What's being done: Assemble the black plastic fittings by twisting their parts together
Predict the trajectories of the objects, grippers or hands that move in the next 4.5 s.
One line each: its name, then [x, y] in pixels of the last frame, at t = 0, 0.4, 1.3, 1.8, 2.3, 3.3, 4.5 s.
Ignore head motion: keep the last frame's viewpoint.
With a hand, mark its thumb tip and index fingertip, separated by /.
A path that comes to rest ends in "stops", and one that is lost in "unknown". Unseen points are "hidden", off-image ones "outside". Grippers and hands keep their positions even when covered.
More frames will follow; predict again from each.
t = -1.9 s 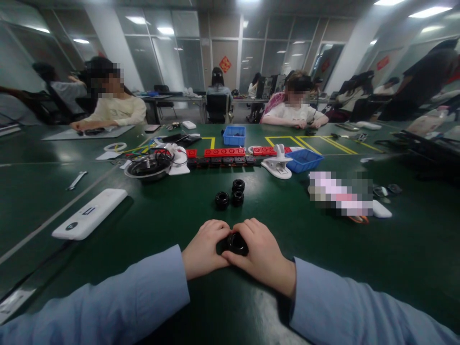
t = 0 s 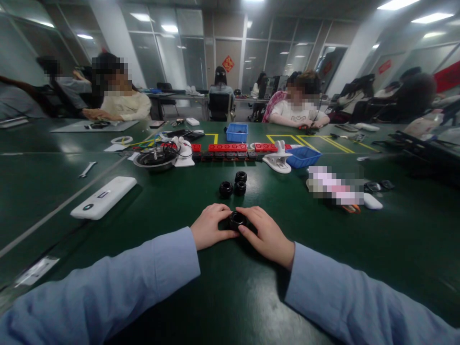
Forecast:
right hand: [240, 226]/[235, 212] [240, 225]/[239, 215] [242, 228]/[243, 220] [234, 227]/[234, 216] [231, 232]/[227, 223] [238, 232]/[249, 241] [231, 226]/[237, 220]

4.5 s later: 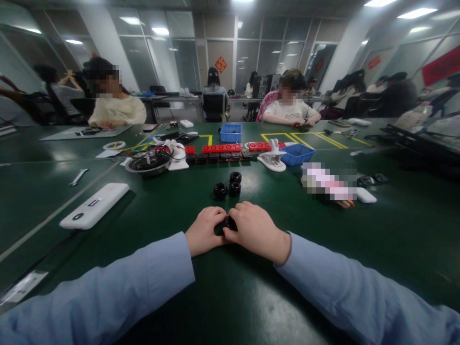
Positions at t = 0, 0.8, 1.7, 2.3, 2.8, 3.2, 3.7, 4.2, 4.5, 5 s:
right hand: [226, 228]/[232, 222] [237, 230]/[225, 233] [239, 226]/[229, 233] [228, 232]/[233, 220] [230, 233]/[231, 219] [234, 237]/[226, 226] [234, 232]/[233, 245] [231, 232]/[231, 246] [228, 233]/[229, 244] [221, 236]/[230, 211]

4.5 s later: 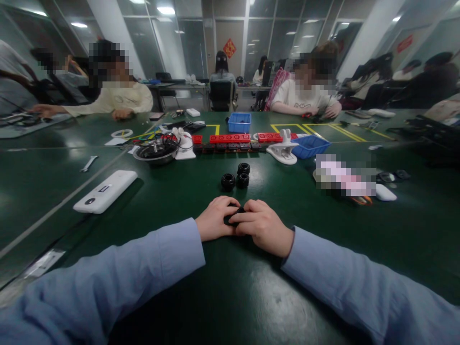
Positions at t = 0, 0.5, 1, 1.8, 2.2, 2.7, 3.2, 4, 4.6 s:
right hand: [236, 225]/[236, 235] [229, 227]/[238, 202] [234, 221]/[243, 212] [241, 225]/[231, 214] [245, 228]/[233, 221] [240, 222]/[238, 237] [243, 224]/[236, 234] [238, 222]/[243, 212] [240, 223]/[240, 213]

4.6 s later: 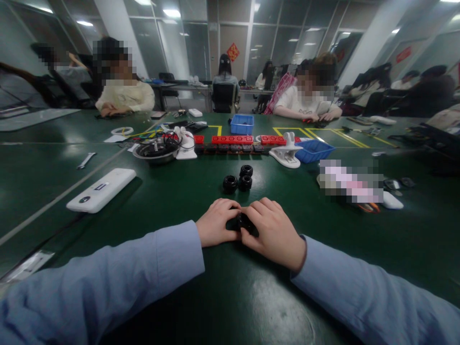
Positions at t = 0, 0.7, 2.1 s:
left hand: [240, 233]/[243, 220] [248, 239]/[245, 219] [247, 238]/[244, 220]
right hand: [243, 228]/[242, 217] [251, 225]/[236, 225] [239, 223]/[246, 211]

